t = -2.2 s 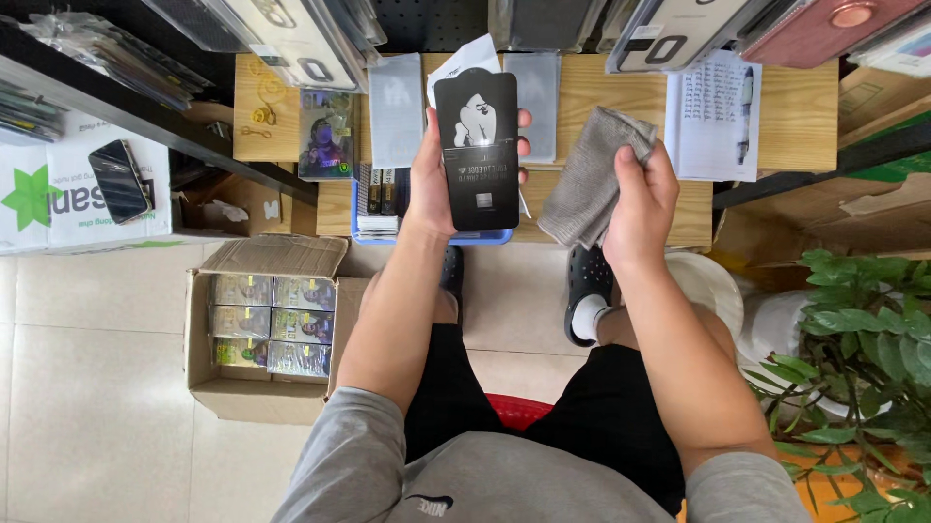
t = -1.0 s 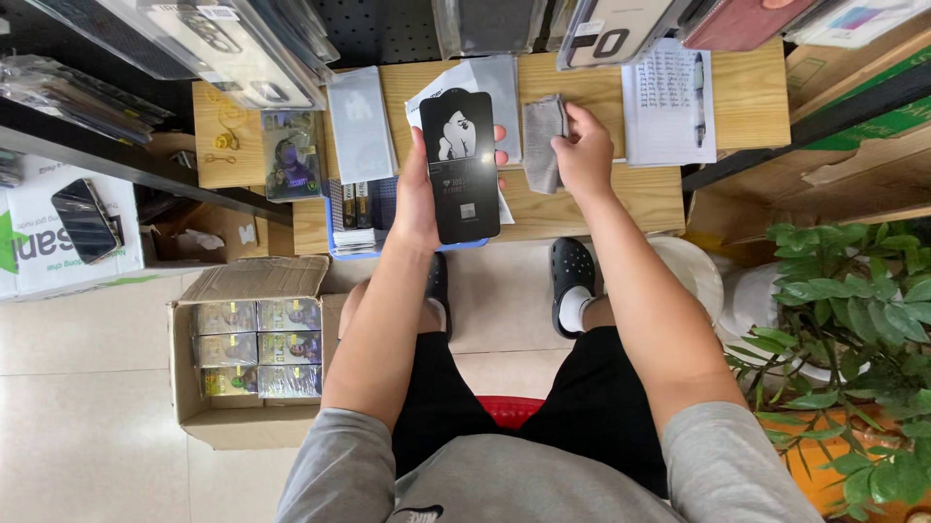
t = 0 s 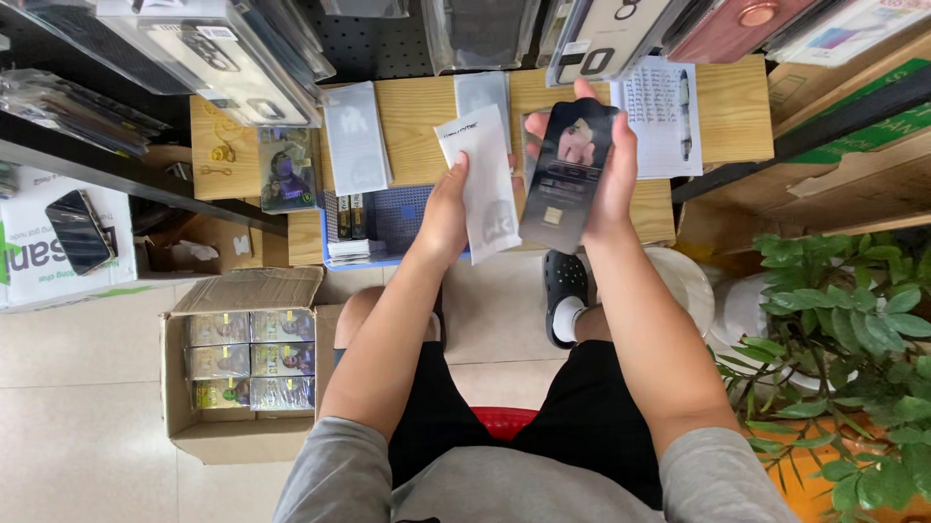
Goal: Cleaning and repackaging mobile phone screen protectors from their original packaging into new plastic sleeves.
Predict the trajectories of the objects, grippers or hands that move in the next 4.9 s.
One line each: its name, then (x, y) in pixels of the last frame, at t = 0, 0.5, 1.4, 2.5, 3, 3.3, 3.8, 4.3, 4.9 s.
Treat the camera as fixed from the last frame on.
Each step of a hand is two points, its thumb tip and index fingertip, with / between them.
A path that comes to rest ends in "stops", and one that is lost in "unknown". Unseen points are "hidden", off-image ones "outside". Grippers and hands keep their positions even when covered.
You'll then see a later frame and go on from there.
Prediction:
black glass screen protector with gorilla print: (567, 174) (543, 196) (441, 183) (457, 183) (468, 183) (465, 181) (470, 185) (454, 176) (484, 220)
white translucent sleeve: (483, 183) (525, 283) (393, 134) (423, 123) (436, 133) (431, 133) (443, 135) (416, 121) (479, 119)
grey microfiber cloth: (531, 134) (531, 134) (537, 159) (493, 170) (496, 186) (488, 191) (495, 203) (500, 195) (479, 167)
left hand: (463, 155)/(493, 157) (509, 180)/(553, 183) (390, 150)/(470, 136) (419, 135)/(485, 134) (453, 143)/(499, 140) (454, 131)/(499, 137) (454, 145)/(498, 142) (410, 139)/(475, 137) (476, 164)/(504, 148)
right hand: (615, 117)/(578, 87) (599, 135)/(553, 117) (545, 156)/(580, 134) (528, 158)/(526, 130) (533, 153)/(531, 133) (527, 153)/(522, 143) (523, 159)/(518, 158) (502, 158)/(496, 167) (491, 189)/(472, 160)

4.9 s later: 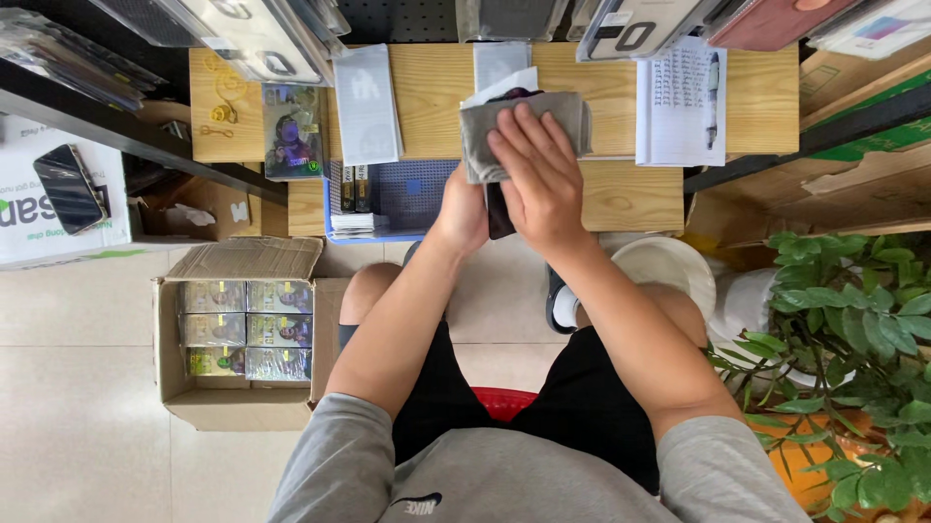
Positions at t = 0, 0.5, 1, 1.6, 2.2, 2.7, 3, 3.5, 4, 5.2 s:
black glass screen protector with gorilla print: (499, 196) (432, 119) (481, 147) (477, 145) (535, 193) (530, 195) (512, 200) (496, 150) (484, 157) (441, 124)
white translucent sleeve: (502, 87) (402, 35) (450, 87) (440, 92) (520, 140) (513, 138) (515, 112) (474, 84) (460, 81) (386, 71)
grey microfiber cloth: (521, 134) (471, 207) (521, 162) (508, 177) (571, 130) (563, 133) (533, 163) (475, 205) (606, 133) (478, 213)
left hand: (496, 136)/(526, 120) (386, 91)/(460, 71) (445, 126)/(516, 105) (453, 122)/(493, 99) (526, 161)/(558, 151) (519, 158)/(556, 149) (500, 157)/(536, 163) (457, 124)/(527, 122) (439, 120)/(507, 103) (394, 93)/(463, 67)
right hand: (513, 162)/(495, 130) (467, 235)/(446, 219) (529, 147)/(546, 147) (522, 163)/(530, 164) (581, 120)/(588, 111) (582, 129)/(587, 116) (544, 154)/(544, 142) (493, 187)/(493, 178) (638, 105)/(627, 104) (464, 241)/(449, 239)

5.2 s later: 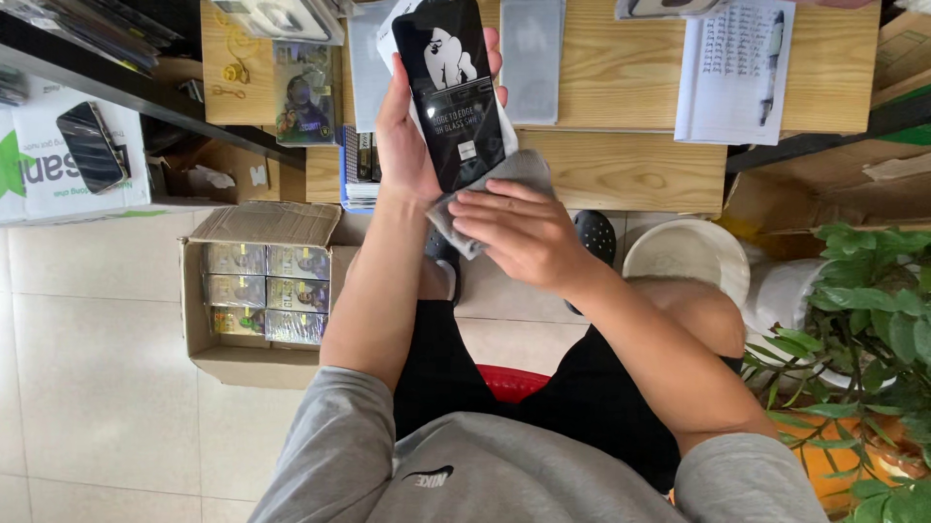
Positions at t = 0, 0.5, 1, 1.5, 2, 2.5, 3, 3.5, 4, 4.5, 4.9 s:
black glass screen protector with gorilla print: (452, 94) (475, 110) (513, 180) (459, 86) (432, 89) (468, 99) (446, 94) (463, 103) (522, 134) (542, 174) (522, 167)
white translucent sleeve: (393, 32) (439, 16) (494, 83) (404, 27) (362, 31) (404, 43) (379, 37) (407, 41) (490, 74) (527, 113) (516, 75)
grey microfiber cloth: (487, 196) (616, 101) (555, 88) (483, 169) (512, 205) (519, 150) (510, 151) (516, 145) (555, 111) (570, 102) (537, 120)
left hand: (400, 58)/(480, 29) (418, 68)/(505, 37) (515, 109)/(549, 100) (409, 61)/(489, 33) (377, 55)/(441, 14) (410, 67)/(485, 30) (390, 71)/(453, 25) (412, 79)/(466, 31) (490, 99)/(530, 80) (544, 129)/(574, 109) (526, 121)/(545, 116)
right hand: (471, 226)/(455, 224) (670, 78)/(653, 71) (523, 133)/(520, 90) (463, 223)/(442, 200) (521, 184)/(513, 165) (522, 134)/(540, 129) (514, 140)/(529, 134) (523, 132)/(532, 122) (562, 97)/(570, 93) (592, 80)/(602, 75) (552, 108)/(561, 99)

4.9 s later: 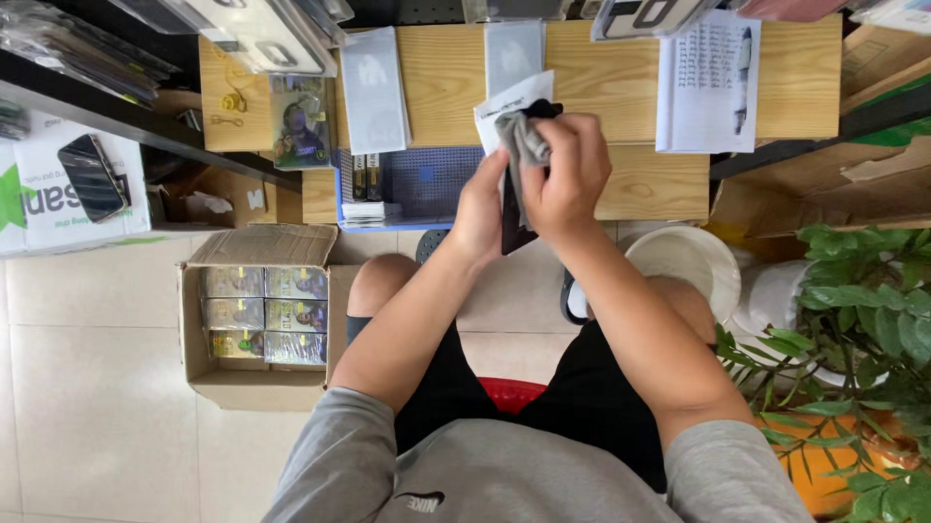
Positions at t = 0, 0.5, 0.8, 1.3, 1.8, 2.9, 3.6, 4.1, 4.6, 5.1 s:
black glass screen protector with gorilla print: (512, 189) (439, 132) (425, 140) (481, 156) (484, 107) (425, 131) (434, 138) (457, 144) (467, 147) (510, 164)
white translucent sleeve: (502, 105) (404, 46) (387, 42) (441, 91) (451, 76) (394, 35) (400, 50) (423, 60) (432, 62) (492, 82)
grey microfiber cloth: (522, 145) (406, 243) (492, 210) (535, 138) (397, 187) (586, 145) (573, 125) (578, 101) stops
left hand: (513, 146)/(531, 141) (387, 107)/(454, 70) (366, 102)/(437, 65) (440, 95)/(505, 98) (446, 113)/(489, 114) (364, 96)/(450, 61) (377, 100)/(454, 67) (402, 83)/(488, 87) (414, 82)/(502, 94) (483, 91)/(547, 122)
right hand: (536, 134)/(544, 126) (454, 218)/(447, 218) (540, 179)/(553, 177) (590, 122)/(597, 98) (471, 185)/(452, 167) (609, 126)/(636, 95) (606, 119)/(611, 88) (577, 113)/(572, 107) (591, 98)/(589, 133) (572, 120)/(587, 91)

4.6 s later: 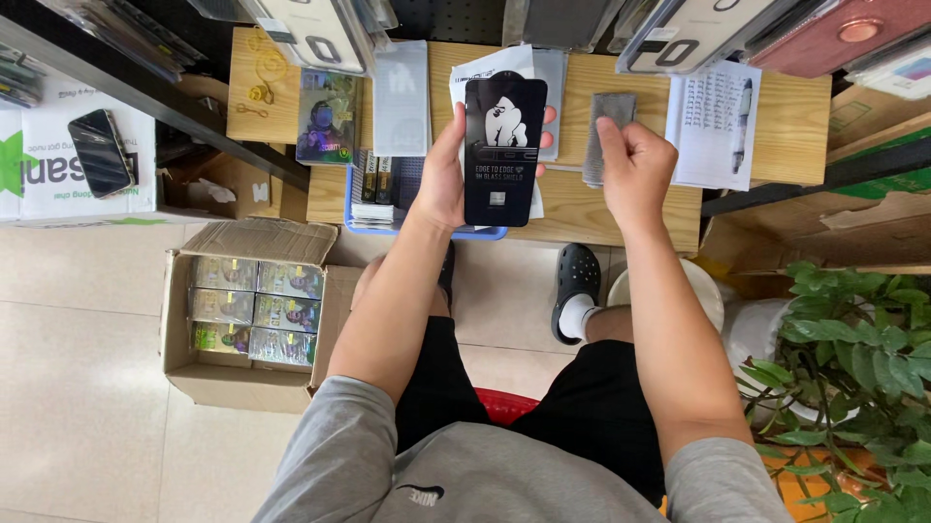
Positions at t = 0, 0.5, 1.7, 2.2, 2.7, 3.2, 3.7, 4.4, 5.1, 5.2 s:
black glass screen protector with gorilla print: (502, 150) (535, 172) (609, 193) (659, 150) (649, 172) (655, 169) (642, 164) (625, 152) (602, 137) (586, 127)
white translucent sleeve: (480, 67) (528, 94) (523, 177) (516, 196) (538, 228) (536, 228) (541, 249) (548, 243) (556, 218) (554, 196)
left hand: (462, 83)/(540, 104) (520, 100)/(573, 136) (524, 141)/(534, 124) (540, 159)/(542, 156) (570, 211)/(571, 203) (568, 210)/(568, 208) (583, 213)/(584, 212) (580, 208)/(591, 193) (562, 157)/(563, 157) (553, 145)/(552, 146)
right hand: (611, 120)/(607, 153) (599, 137)/(616, 111) (693, 157)/(601, 126) (763, 122)/(674, 83) (749, 141)/(635, 101) (754, 132)/(643, 102) (740, 116)/(639, 90) (713, 113)/(643, 76) (667, 122)/(605, 87) (654, 119)/(577, 100)

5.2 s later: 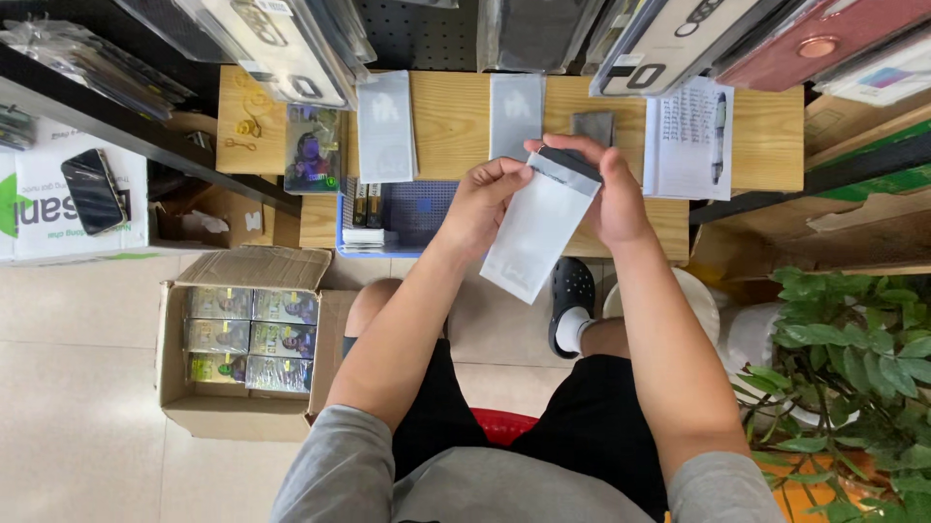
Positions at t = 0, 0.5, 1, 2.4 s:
white translucent sleeve: (538, 228) (532, 207) (518, 197) (525, 160)
left hand: (535, 179)/(534, 180) (529, 175)/(522, 162) (528, 187)/(520, 172) (488, 154)/(483, 148)
right hand: (627, 154)/(554, 138) (548, 184)/(556, 150) (539, 186)/(556, 136) (565, 164)/(577, 164)

